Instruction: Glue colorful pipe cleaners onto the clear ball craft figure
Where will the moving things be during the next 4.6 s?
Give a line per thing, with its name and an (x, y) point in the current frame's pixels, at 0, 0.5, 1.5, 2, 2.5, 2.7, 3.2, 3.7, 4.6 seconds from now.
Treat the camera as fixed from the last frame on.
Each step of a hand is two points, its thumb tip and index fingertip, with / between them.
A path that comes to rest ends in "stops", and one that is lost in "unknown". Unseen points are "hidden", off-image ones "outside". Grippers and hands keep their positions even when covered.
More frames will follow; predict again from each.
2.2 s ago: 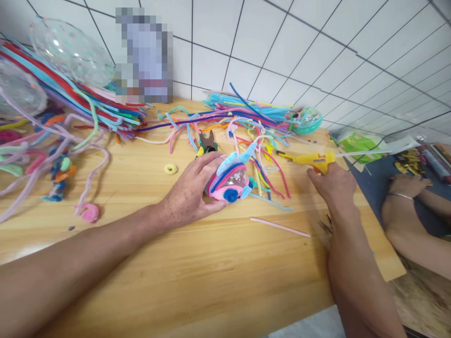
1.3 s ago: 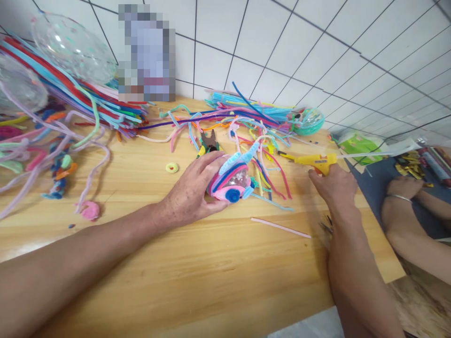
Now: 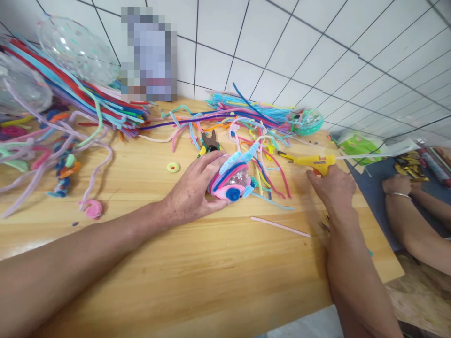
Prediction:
yellow hot glue gun: (319, 162) (318, 163) (318, 163) (318, 163) (319, 162) (327, 159) (356, 160) (342, 156) (325, 166)
right hand: (297, 173)/(306, 173) (296, 173)/(306, 174) (295, 174)/(307, 174) (290, 174)/(309, 172) (296, 172)/(313, 168) (304, 168)/(315, 168) (311, 169)/(332, 169) (297, 168)/(317, 172) (301, 178)/(314, 176)

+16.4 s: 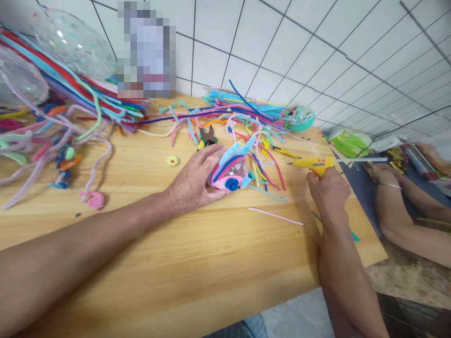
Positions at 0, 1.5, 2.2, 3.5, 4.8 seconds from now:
right hand: (297, 174)/(308, 174) (296, 176)/(307, 176) (290, 176)/(298, 178) (293, 176)/(303, 175) (292, 177)/(302, 176)

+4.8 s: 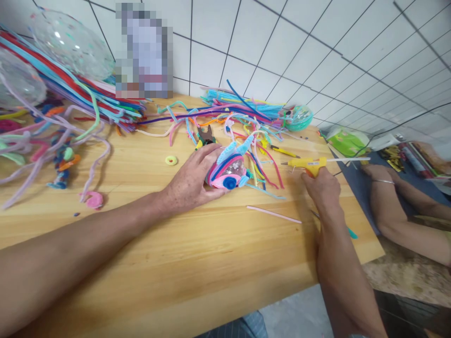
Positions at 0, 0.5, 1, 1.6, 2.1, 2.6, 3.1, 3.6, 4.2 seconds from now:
yellow hot glue gun: (310, 164) (314, 164) (313, 165) (313, 165) (324, 165) (334, 165) (331, 162) stops
yellow utility knife: (283, 151) (283, 151) (283, 151) (283, 151) (283, 151) (283, 151) (284, 152) (311, 163) (308, 161)

